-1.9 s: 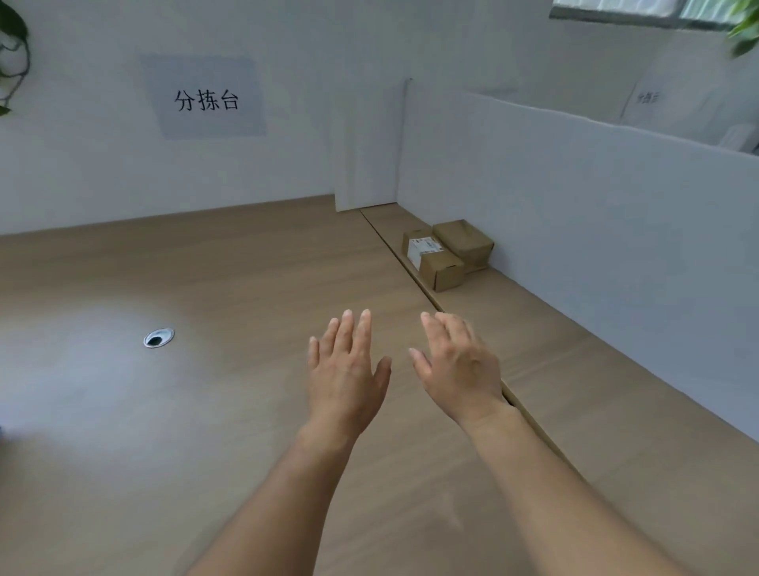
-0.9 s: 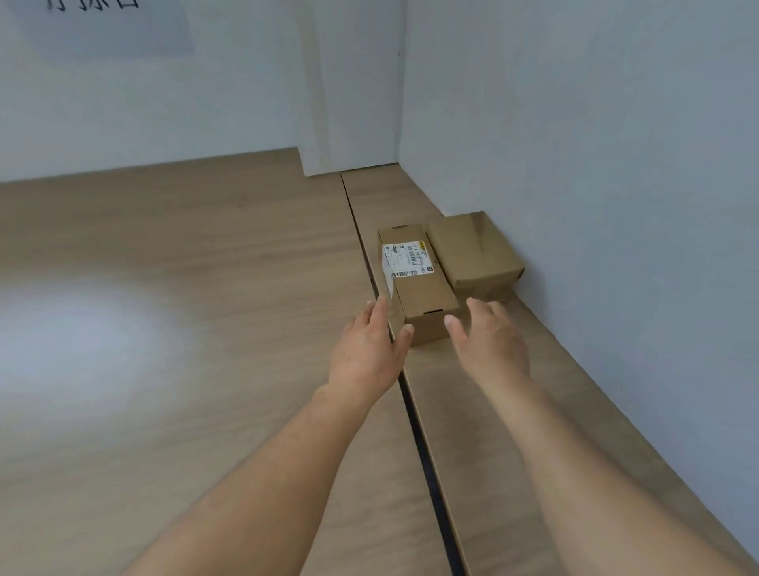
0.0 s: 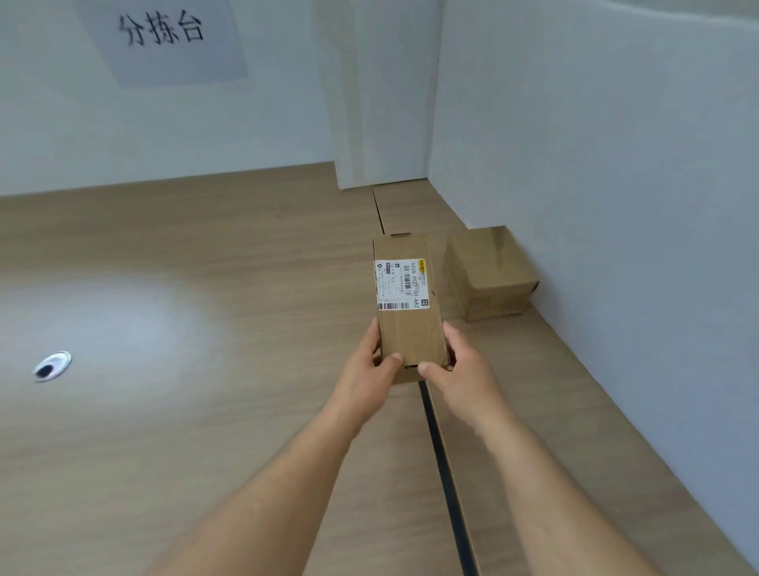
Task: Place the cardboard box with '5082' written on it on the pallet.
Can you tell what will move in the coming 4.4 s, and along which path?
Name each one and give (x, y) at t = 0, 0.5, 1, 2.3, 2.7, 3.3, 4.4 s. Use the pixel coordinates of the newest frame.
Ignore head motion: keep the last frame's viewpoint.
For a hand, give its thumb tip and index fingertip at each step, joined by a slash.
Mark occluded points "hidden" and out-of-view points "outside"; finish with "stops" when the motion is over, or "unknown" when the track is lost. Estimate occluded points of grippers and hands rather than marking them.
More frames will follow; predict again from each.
long narrow cardboard box with white and yellow label: (408, 303) (246, 368) outside hidden hidden outside hidden
left hand: (396, 357)/(393, 310) (230, 507)/(182, 406) unknown
right hand: (420, 365)/(428, 321) (248, 488)/(287, 389) outside unknown

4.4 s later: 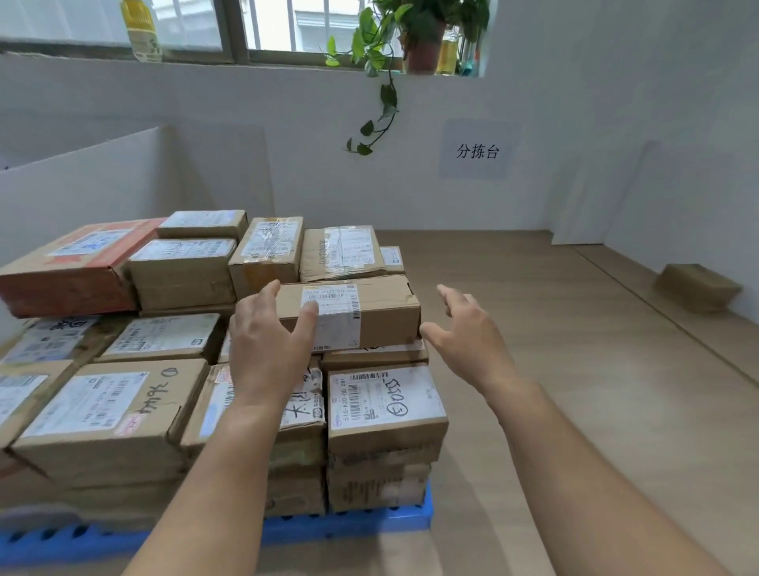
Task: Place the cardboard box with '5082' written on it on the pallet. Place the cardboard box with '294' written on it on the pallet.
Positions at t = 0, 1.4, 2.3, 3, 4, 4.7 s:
squarish cardboard box with small white sticker: (697, 287) (697, 287) (697, 287) (698, 286) (744, 317) (747, 339)
left hand: (309, 301)/(273, 278) outside (757, 298)/(728, 274) (719, 282)/(691, 277) outside/(742, 300) outside
right hand: (425, 321)/(439, 281) outside outside (736, 283)/(739, 280) outside outside

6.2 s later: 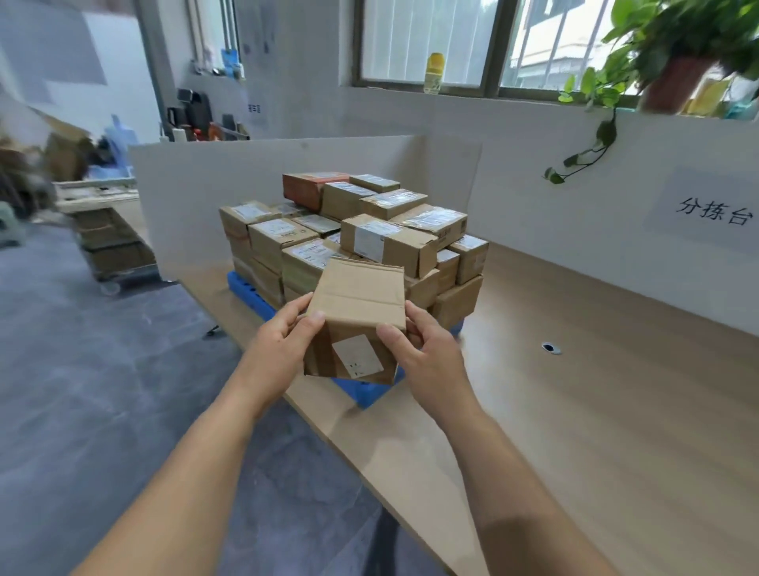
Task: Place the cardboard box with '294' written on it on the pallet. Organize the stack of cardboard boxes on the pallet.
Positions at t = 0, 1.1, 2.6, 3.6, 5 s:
squarish cardboard box with small white sticker: (356, 318) (288, 199) (294, 201) (323, 204) (328, 207)
left hand: (318, 304)/(320, 285) (269, 190)/(278, 185) (274, 184)/(276, 185) (302, 189)/(310, 171) (270, 220)/(275, 202)
right hand: (379, 323)/(381, 295) (296, 198)/(309, 194) (314, 198)/(329, 193) (353, 210)/(373, 195) (292, 234)/(309, 228)

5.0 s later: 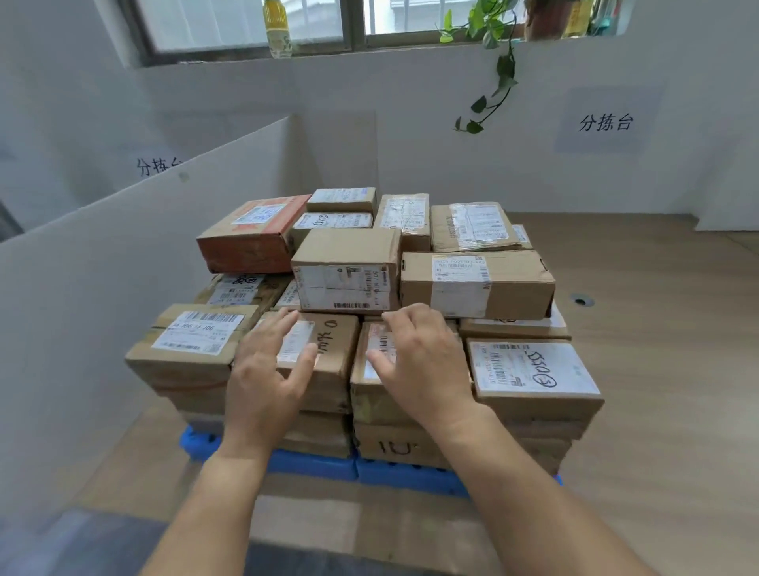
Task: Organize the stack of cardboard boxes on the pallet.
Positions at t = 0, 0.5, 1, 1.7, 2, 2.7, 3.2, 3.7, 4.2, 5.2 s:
cardboard box with red stripe and J4-J06 label: (192, 350) (206, 350) (209, 349) (205, 348) (190, 349) (194, 349) (211, 348) (205, 343) stops
left hand: (310, 346)/(296, 308) (133, 338)/(106, 324) (147, 340)/(167, 343) (138, 337)/(181, 339) (113, 318)/(165, 323) (176, 303)/(200, 292) (185, 283)/(209, 281) (188, 253)/(211, 255) (206, 221)/(227, 223) (224, 275)/(242, 275)
right hand: (370, 352)/(386, 324) (219, 363)/(238, 317) (228, 368)/(237, 324) (236, 372)/(244, 319) (195, 361)/(216, 301) (180, 323)/(205, 299) (212, 301)/(241, 288) (221, 261)/(243, 233) (246, 240)/(256, 219) (223, 279)/(236, 273)

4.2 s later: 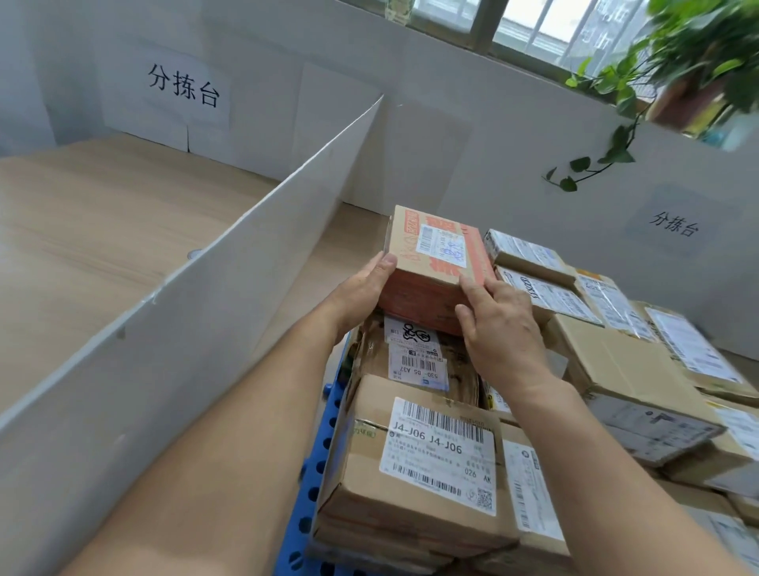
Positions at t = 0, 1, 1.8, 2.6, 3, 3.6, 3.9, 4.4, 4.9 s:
cardboard box with red stripe and J4-J06 label: (421, 469) (421, 469) (421, 469) (421, 469) (421, 469) (421, 469) (421, 469) (421, 469) (405, 456)
flat cardboard box with pale tape strip: (374, 549) (374, 549) (374, 549) (374, 549) (375, 543) (371, 525) (363, 518) (362, 537) (361, 531)
left hand: (395, 250)/(390, 247) (357, 312)/(366, 310) (359, 330)/(364, 308) (311, 560)/(307, 467) (340, 559)/(310, 475) (334, 538)/(327, 479) (323, 528)/(325, 474) (331, 513)/(335, 455) (328, 509)/(325, 450)
right hand: (459, 301)/(464, 269) (404, 344)/(405, 330) (405, 343)/(404, 331) (349, 566)/(367, 567) (381, 561)/(387, 558) (367, 551)/(373, 538) (357, 548)/(365, 532) (472, 524)/(508, 465) (479, 513)/(482, 462)

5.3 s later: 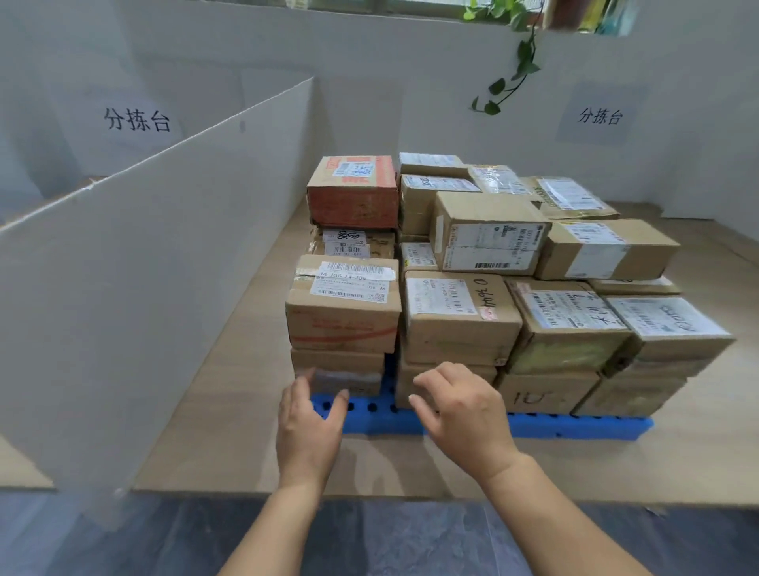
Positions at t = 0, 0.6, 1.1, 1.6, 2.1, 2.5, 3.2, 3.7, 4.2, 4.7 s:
flat cardboard box with pale tape strip: (338, 371) (338, 371) (338, 371) (346, 376) (347, 374) (348, 375) (359, 376) stops
left hand: (342, 392)/(315, 370) (422, 393)/(416, 391) (318, 391)/(290, 372) (316, 375)/(303, 350) (285, 329)/(325, 327) (288, 329)/(323, 330) (498, 419)/(480, 411) (524, 394)/(518, 403) (510, 393)/(505, 397) (604, 390)/(590, 391)
right hand: (416, 395)/(422, 392) (469, 418)/(469, 400) (457, 422)/(456, 411) (440, 390)/(434, 385) (432, 387)/(424, 375) (431, 399)/(427, 386) (600, 428)/(598, 422) (663, 401)/(666, 385) (654, 390)/(648, 385) (684, 392)/(672, 375)

